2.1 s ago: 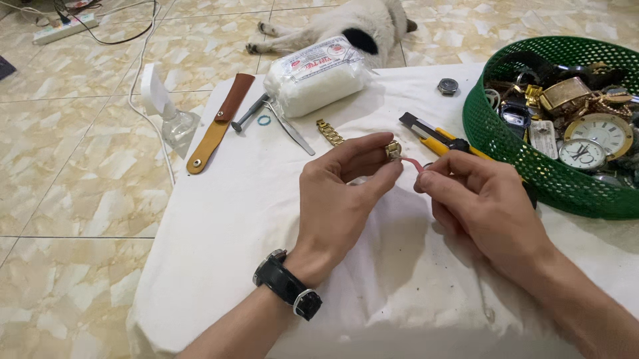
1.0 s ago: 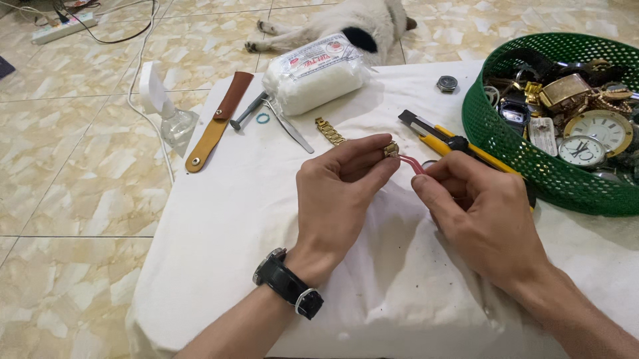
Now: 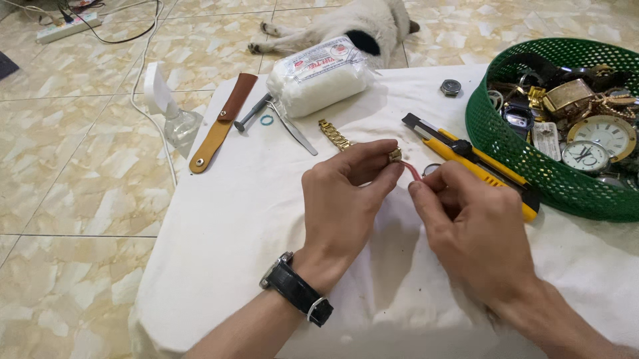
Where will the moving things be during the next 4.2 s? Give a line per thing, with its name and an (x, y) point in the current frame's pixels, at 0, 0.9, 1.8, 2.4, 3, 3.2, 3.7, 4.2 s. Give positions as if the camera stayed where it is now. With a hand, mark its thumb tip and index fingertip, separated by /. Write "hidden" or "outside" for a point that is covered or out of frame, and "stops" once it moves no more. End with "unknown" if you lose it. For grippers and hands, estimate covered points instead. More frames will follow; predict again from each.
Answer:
left hand: (401, 169)/(398, 147) (396, 177)/(396, 152) (397, 177)/(397, 160) (398, 175)/(395, 156) (396, 176)/(396, 159) (397, 177)/(395, 158) (405, 177)/(411, 160) (400, 169)/(402, 162)

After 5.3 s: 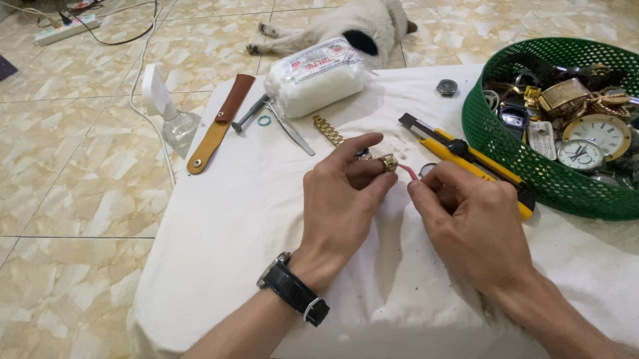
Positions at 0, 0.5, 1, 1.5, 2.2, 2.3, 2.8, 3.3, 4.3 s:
gold metal-band watch with dark dial: (359, 152) (361, 152) (361, 153) (361, 154) (362, 150) (362, 150) (358, 150) (353, 144) (350, 142)
left hand: (394, 177)/(385, 138) (392, 177)/(381, 137) (392, 175)/(380, 138) (391, 174)/(380, 138) (395, 175)/(390, 145) (396, 176)/(390, 146) (387, 177)/(388, 146) (387, 169)/(394, 143) (384, 159)/(384, 145)

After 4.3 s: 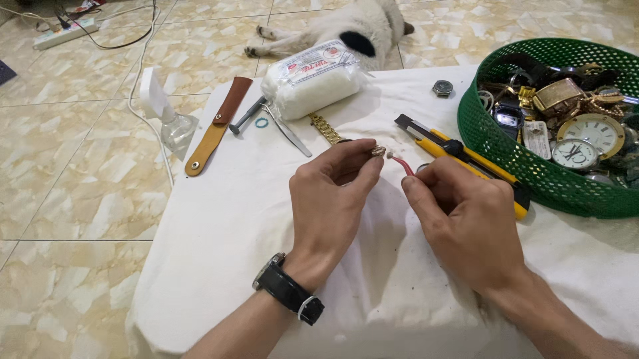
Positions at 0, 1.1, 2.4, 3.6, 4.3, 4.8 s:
left hand: (379, 160)/(379, 145) (387, 170)/(383, 153) (391, 169)/(389, 157) (390, 174)/(388, 156) (376, 160)/(385, 160) (376, 165)/(386, 158)

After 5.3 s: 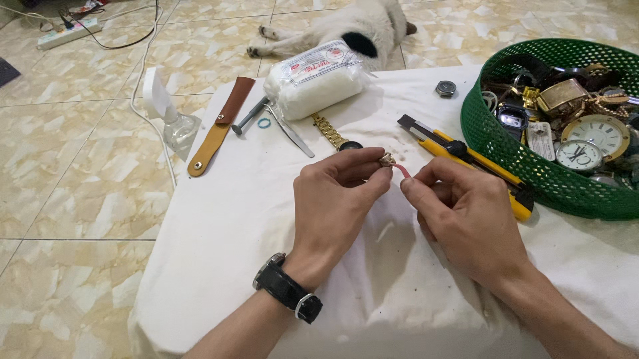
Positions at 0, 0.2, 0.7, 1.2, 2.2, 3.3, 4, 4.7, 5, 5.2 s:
red curved tweezers: (405, 173) (403, 173) (404, 175) (407, 174) (386, 176) (383, 159) (383, 160) (381, 164) (379, 171) (381, 171)
left hand: (389, 174)/(388, 155) (389, 175)/(389, 156) (388, 176)/(389, 158) (390, 190)/(393, 174) (396, 204)/(340, 132) (351, 165)/(345, 142) (348, 164)/(347, 153) (349, 163)/(346, 144) stops
right hand: (403, 181)/(415, 207) (402, 183)/(415, 210) (402, 182)/(417, 208) (406, 183)/(419, 207) (388, 180)/(404, 185) (386, 161)/(400, 171) (387, 164)/(405, 172) (383, 165)/(400, 175) (379, 171)/(394, 183) (380, 172)/(397, 178)

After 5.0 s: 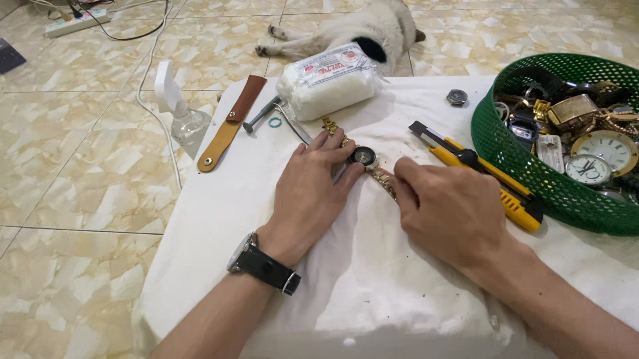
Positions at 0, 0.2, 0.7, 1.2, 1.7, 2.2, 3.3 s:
red curved tweezers: (391, 176) (393, 176) (397, 176) (397, 166) (393, 175) (405, 155) (373, 163)
left hand: (360, 167)/(359, 147) (362, 165)/(359, 147) (372, 161)/(357, 150) (361, 160)/(359, 148) (362, 162)/(357, 148) (371, 164)/(357, 155) (369, 170)/(357, 148)
right hand: (392, 176)/(406, 188) (392, 177)/(408, 184) (400, 180)/(414, 185) (397, 167)/(418, 179) (392, 175)/(405, 190) (410, 160)/(426, 165) (380, 165)/(389, 175)

